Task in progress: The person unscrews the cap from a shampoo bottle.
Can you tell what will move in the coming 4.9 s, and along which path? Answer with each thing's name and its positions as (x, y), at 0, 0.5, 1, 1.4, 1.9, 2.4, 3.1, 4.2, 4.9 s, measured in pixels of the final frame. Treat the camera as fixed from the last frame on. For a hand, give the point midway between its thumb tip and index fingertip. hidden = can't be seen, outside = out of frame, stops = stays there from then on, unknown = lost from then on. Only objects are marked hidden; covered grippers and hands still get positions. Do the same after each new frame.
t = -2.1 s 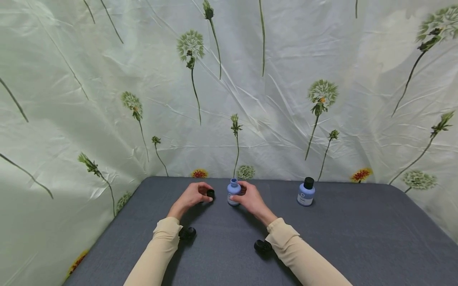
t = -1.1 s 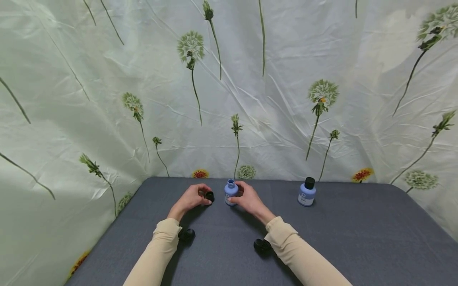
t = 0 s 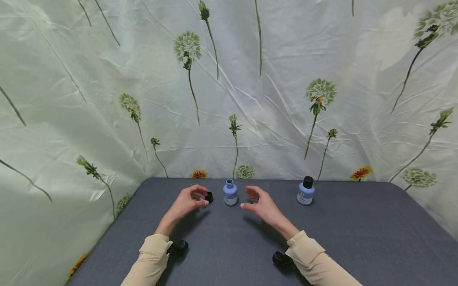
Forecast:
left hand: (206, 199) (219, 202) (235, 205) (249, 206) (260, 205) (269, 205) (278, 200) (290, 190) (302, 184)
right hand: (241, 196) (251, 203) (262, 211) (273, 213) (293, 216) (306, 215) (316, 209) (311, 197) (309, 194)

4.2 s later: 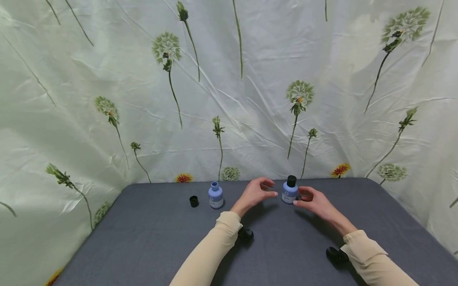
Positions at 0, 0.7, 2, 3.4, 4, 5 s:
blue shampoo bottle: (290, 192) (290, 193) (289, 194) (282, 202) (274, 204) (262, 206)
black bottle cap: (291, 181) (291, 181) (291, 182) (283, 186) (276, 188) (264, 190)
left hand: (275, 190) (286, 183) (291, 182) (284, 187) (276, 189) (264, 191)
right hand: (294, 196) (292, 193) (287, 194) (280, 200) (273, 202) (261, 204)

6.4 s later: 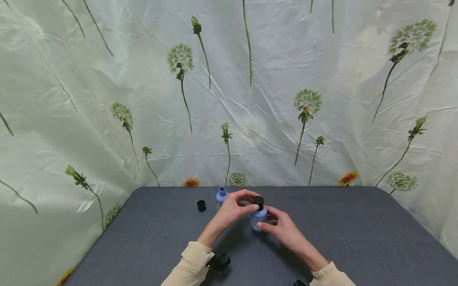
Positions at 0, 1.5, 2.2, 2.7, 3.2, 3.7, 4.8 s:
blue shampoo bottle: (258, 218) (261, 235) (262, 233) (261, 232) (263, 230) (265, 229) (267, 228)
black bottle cap: (258, 203) (259, 218) (257, 218) (258, 217) (258, 215) (255, 216) (254, 216)
left hand: (258, 202) (258, 217) (260, 218) (260, 217) (259, 217) (259, 215) (252, 218)
right hand: (256, 216) (257, 233) (258, 230) (257, 230) (258, 230) stops

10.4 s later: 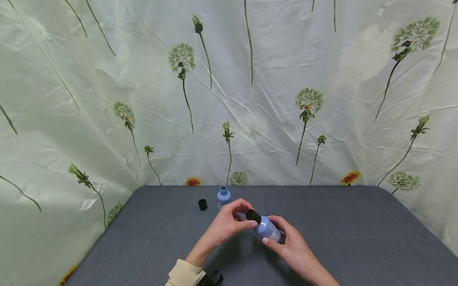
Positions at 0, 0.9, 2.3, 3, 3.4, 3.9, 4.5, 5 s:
black bottle cap: (253, 217) (254, 217) (255, 216) (252, 214) (250, 211) stops
left hand: (253, 218) (256, 216) (257, 217) (254, 216) (253, 208) (251, 213) (251, 210) (251, 214)

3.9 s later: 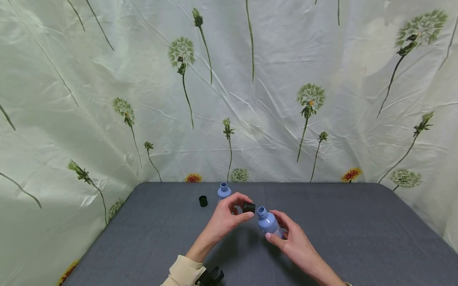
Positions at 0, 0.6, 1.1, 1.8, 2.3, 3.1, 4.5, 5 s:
blue shampoo bottle: (269, 224) (270, 223) (273, 223) (274, 223) (275, 222) (286, 215) (310, 205) (312, 204)
black bottle cap: (249, 208) (246, 208) (248, 210) (250, 215) (249, 217) (259, 215) (282, 208) (285, 205)
left hand: (251, 210) (251, 207) (251, 211) (251, 218) (251, 219) (260, 218) (283, 212) (286, 209)
right hand: (265, 224) (266, 224) (268, 223) (270, 222) (271, 221) (284, 215) (309, 206) (312, 204)

